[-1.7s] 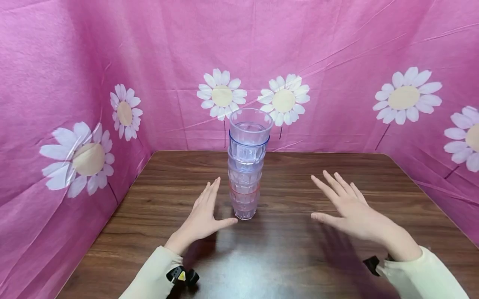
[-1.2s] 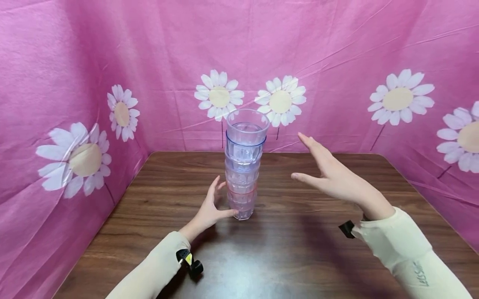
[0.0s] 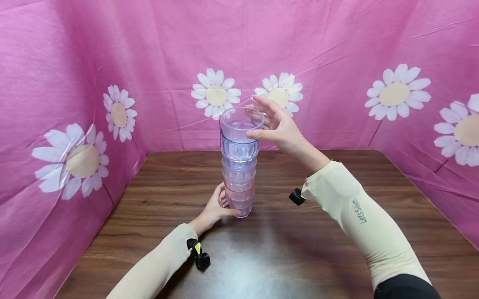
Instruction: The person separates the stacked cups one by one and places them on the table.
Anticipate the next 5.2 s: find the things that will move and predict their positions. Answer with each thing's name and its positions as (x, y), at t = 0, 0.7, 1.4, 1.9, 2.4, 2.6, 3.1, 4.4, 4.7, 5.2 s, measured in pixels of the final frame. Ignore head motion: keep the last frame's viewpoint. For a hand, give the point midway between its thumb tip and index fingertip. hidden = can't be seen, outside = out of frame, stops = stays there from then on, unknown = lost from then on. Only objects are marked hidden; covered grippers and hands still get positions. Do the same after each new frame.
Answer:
clear plastic cup: (241, 130) (241, 128) (245, 115) (256, 104) (285, 98) (294, 98) (314, 107) (343, 157) (346, 164) (347, 169)
right hand: (257, 114) (252, 114) (257, 102) (274, 89) (302, 81) (311, 82) (329, 94) (357, 147) (359, 154) (358, 161)

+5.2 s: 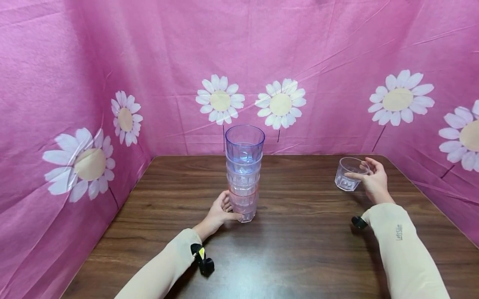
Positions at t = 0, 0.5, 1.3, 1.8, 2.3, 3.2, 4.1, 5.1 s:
right hand: (362, 166) (363, 168) (366, 164) (367, 142) (345, 129) (292, 132) (259, 138) (254, 140)

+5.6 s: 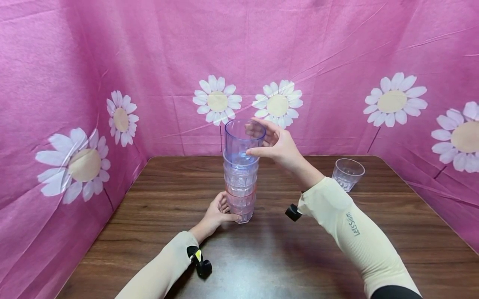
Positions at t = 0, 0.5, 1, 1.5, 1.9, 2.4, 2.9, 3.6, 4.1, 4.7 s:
blue translucent plastic cup: (244, 142) (254, 132) (275, 127) (291, 135) (299, 145) (301, 157) (298, 167) (301, 174) stops
right hand: (255, 136) (267, 123) (289, 118) (305, 129) (312, 141) (312, 153) (309, 163) (311, 170) (314, 171) (316, 169)

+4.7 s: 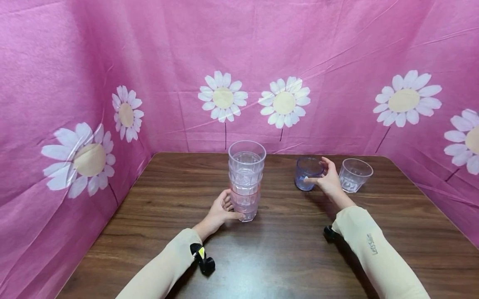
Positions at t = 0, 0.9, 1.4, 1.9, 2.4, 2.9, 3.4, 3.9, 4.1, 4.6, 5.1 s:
clear plastic cup: (246, 162) (246, 162) (246, 162) (246, 162) (246, 162) (246, 162) (247, 162) (247, 160) (247, 159) (251, 153) (263, 143)
right hand: (322, 169) (307, 147) (287, 147) (271, 151) (261, 154) (257, 154) (256, 156) (258, 154) (258, 153) (264, 145) (278, 133)

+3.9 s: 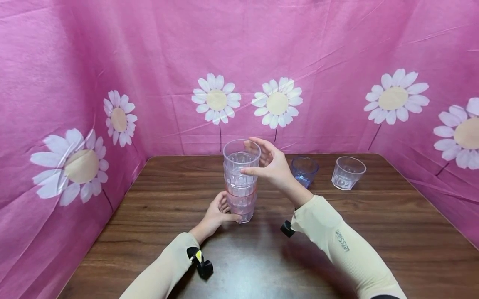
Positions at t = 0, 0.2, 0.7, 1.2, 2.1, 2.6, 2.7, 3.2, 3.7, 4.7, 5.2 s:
clear plastic cup: (242, 161) (242, 160) (246, 154) (257, 143) (280, 136) (276, 150) (275, 153) (271, 162) (269, 170) (268, 176) (270, 175)
right hand: (252, 154) (252, 153) (257, 146) (270, 133) (293, 130) (289, 143) (288, 146) (281, 157) (277, 165) (277, 171) (279, 164)

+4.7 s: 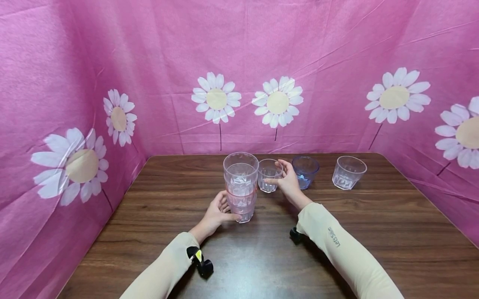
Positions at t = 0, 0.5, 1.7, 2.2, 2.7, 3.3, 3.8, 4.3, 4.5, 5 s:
right hand: (278, 171) (280, 164) (254, 159) (250, 165) stops

